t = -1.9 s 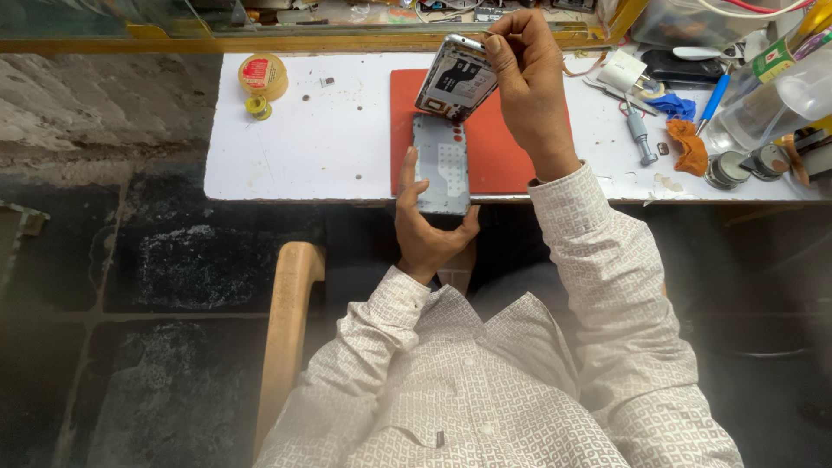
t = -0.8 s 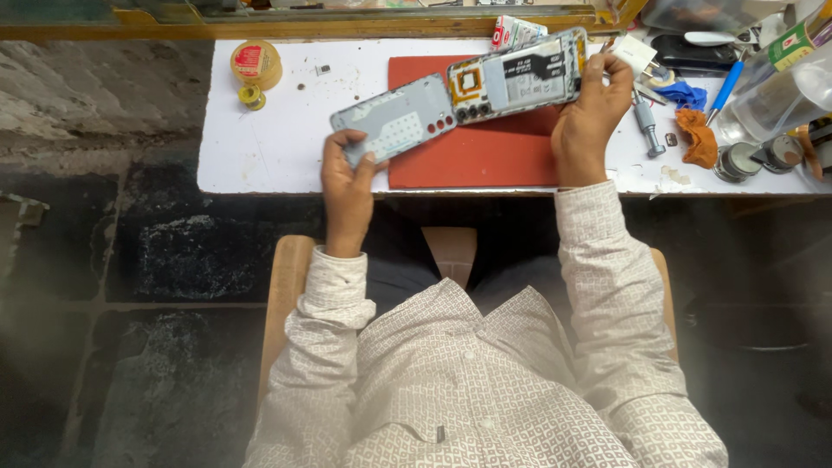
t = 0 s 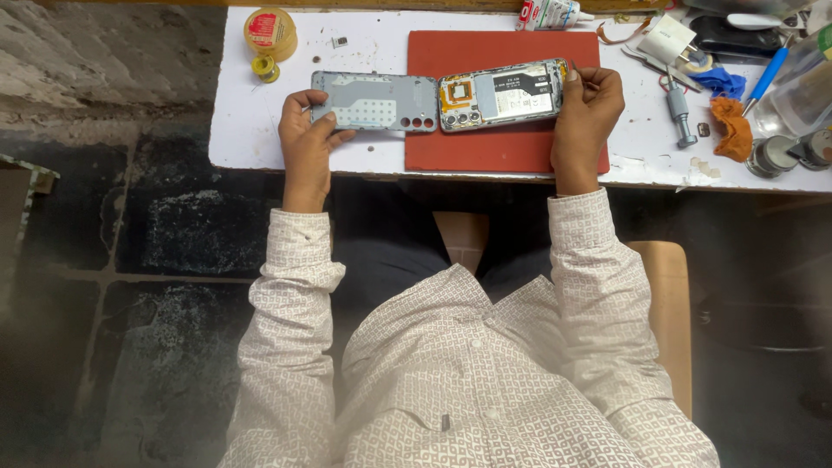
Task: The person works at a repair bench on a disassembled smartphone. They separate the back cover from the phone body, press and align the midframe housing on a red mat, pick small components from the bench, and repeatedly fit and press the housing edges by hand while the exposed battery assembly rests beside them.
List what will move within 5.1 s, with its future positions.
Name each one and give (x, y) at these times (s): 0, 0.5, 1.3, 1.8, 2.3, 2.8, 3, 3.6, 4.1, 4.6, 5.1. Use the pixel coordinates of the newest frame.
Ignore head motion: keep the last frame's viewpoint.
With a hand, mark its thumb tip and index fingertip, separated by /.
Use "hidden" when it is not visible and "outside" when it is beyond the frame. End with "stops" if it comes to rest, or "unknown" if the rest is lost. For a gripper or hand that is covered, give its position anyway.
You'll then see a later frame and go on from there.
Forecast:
gray phone back cover: (374, 103) (356, 102) (303, 83) (299, 82) (295, 77) (301, 77) (303, 77) (312, 83) stops
left hand: (331, 114)/(324, 96) (311, 111)/(301, 93) (270, 108)/(251, 95) (266, 110)/(246, 95) (268, 111)/(249, 100) (279, 113)/(264, 112) (281, 112)/(268, 112) (333, 118)/(317, 112) (467, 138)/(450, 70) (464, 148)/(456, 78) (467, 145)/(457, 77)
right hand: (573, 70)/(577, 73) (554, 79)/(563, 84) (560, 91)/(566, 94) (610, 96)/(615, 93) (608, 94)/(617, 87) (564, 118)/(564, 109) (563, 121)/(566, 116) (564, 115)/(573, 113) (640, 80)/(629, 88) (607, 91)/(613, 91) (562, 128)/(559, 115)

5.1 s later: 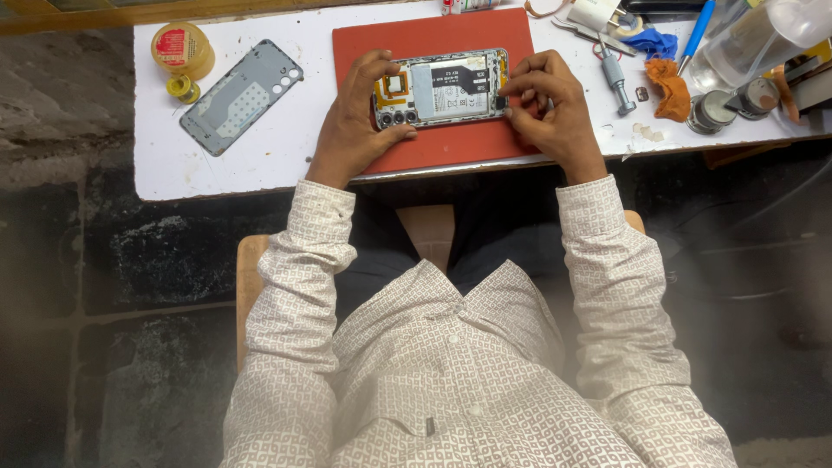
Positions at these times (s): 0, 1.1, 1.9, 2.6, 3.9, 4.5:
opened smartphone body with exposed battery: (439, 88) (442, 88) (440, 89) (442, 91) (416, 48) (392, 43)
gray phone back cover: (242, 97) (242, 97) (242, 97) (242, 97) (265, 105) (389, 78)
left hand: (418, 138)/(395, 70) (420, 137)/(398, 70) (419, 137)/(395, 68) (358, 80)/(333, 54) (284, 120)/(225, 73) (372, 84)/(375, 88)
right hand: (510, 108)/(504, 96) (504, 94)/(515, 86) (500, 123)/(510, 90) (513, 108)/(527, 68) (456, 85)/(473, 27) (469, 122)/(463, 73)

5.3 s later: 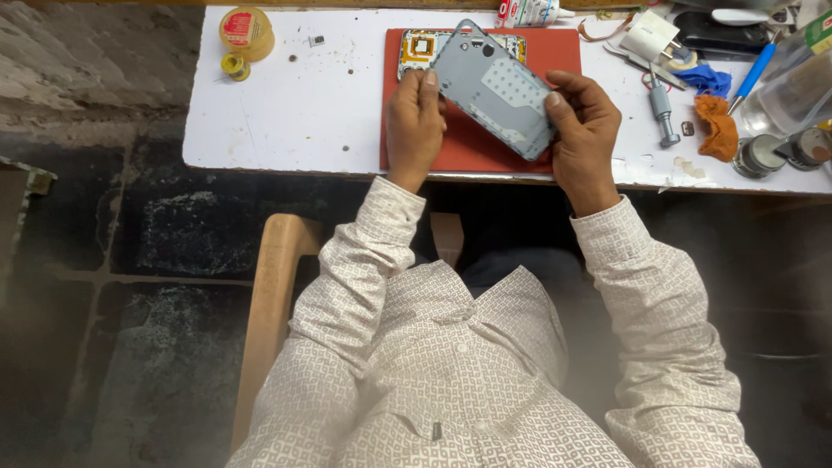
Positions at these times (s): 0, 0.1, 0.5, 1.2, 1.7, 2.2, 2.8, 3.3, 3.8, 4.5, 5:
gray phone back cover: (495, 90) (501, 89) (508, 81) stops
left hand: (434, 76)/(441, 96) (438, 77)/(446, 98) (434, 78)/(445, 96) (437, 79)/(441, 96) (438, 82)/(448, 95) (437, 82)/(448, 90) (438, 83)/(440, 99) (450, 89)/(446, 99) (437, 85)/(444, 102) (452, 92)/(449, 96) (436, 86)/(438, 98)
right hand: (550, 96)/(552, 77) (559, 93)/(563, 76) (548, 106)/(561, 73) (540, 105)/(544, 92) (542, 101)/(547, 90) (545, 100)/(548, 90) (545, 102)/(548, 89) (549, 99)/(551, 85) (546, 101)/(548, 86) (552, 98)/(552, 83) (547, 102)/(547, 92)

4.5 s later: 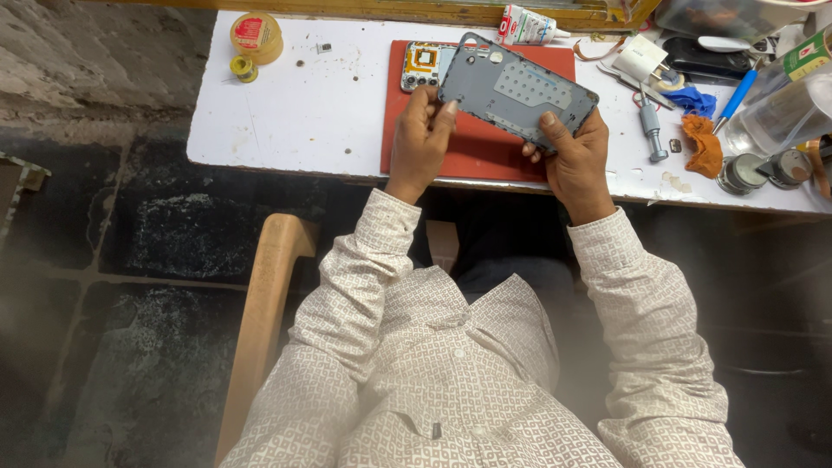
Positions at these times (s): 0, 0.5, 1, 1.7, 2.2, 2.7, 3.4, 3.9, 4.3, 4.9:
opened smartphone body with exposed battery: (445, 61) (445, 61) (445, 61) (445, 61) (445, 61) (452, 77) (325, 68) (326, 72) (319, 82) (319, 82)
gray phone back cover: (517, 92) (513, 95) (518, 92) (500, 121) (568, 116) (572, 126) (548, 130) (509, 133) (472, 129) (471, 127)
left hand: (452, 104)/(450, 107) (437, 97)/(438, 109) (442, 98)/(437, 112) (425, 132)/(422, 142) (457, 121)/(438, 86) (464, 114)/(438, 54) (353, 89)/(299, 78) (372, 89)/(306, 60) (487, 199)/(484, 135) (490, 195)/(484, 136)
right hand: (548, 113)/(548, 99) (543, 117)/(543, 107) (546, 115)/(545, 103) (533, 128)/(549, 90) (627, 132)/(624, 121) (628, 140)/(625, 132) (601, 143)/(596, 135) (542, 162)/(541, 143) (520, 175)/(514, 158) (510, 168)/(504, 133)

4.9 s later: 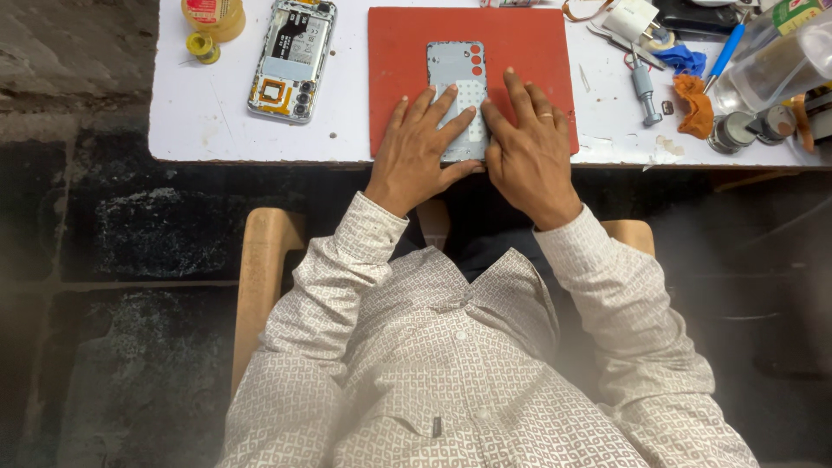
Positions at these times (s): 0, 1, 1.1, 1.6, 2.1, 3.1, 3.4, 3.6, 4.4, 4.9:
gray phone back cover: (456, 100) (459, 106) (460, 109) (460, 124) (461, 126) (461, 125) (461, 124) (462, 124) (462, 127) (463, 137)
left hand: (480, 170)/(470, 108) (483, 176)/(472, 115) (482, 180)/(471, 118) (484, 198)/(473, 135) (484, 203)/(474, 140) unknown
right hand: (500, 141)/(491, 104) (508, 139)/(492, 116) (504, 134)/(493, 116) (504, 139)/(506, 127) (494, 127)/(498, 117) (495, 108)/(504, 100) (492, 114)/(500, 102) (495, 109)/(503, 102) (498, 99)/(506, 95) (503, 105)/(510, 99)

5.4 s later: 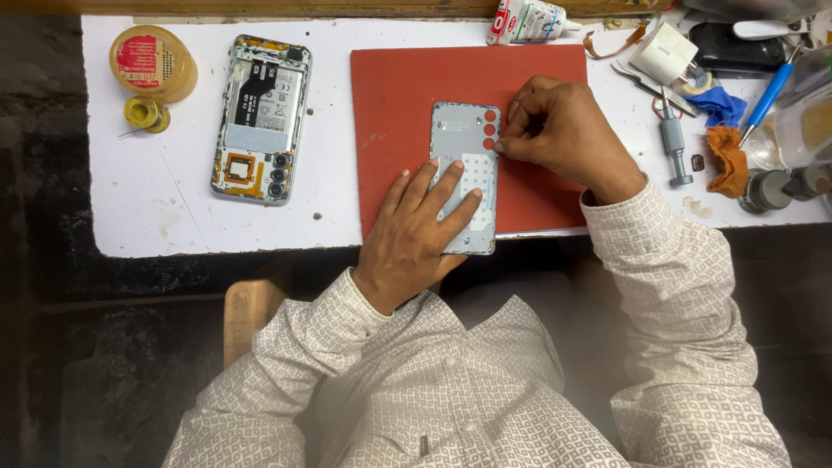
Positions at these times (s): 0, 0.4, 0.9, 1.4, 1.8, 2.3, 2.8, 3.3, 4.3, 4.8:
right hand: (503, 147)/(518, 138) (503, 152)/(517, 142) (506, 154)/(515, 148) (510, 157)/(519, 148) (508, 147)/(519, 141) (507, 136)/(515, 129) (501, 118)/(511, 116) (502, 120)/(513, 116) (504, 99)/(515, 102) (504, 114)/(514, 105)

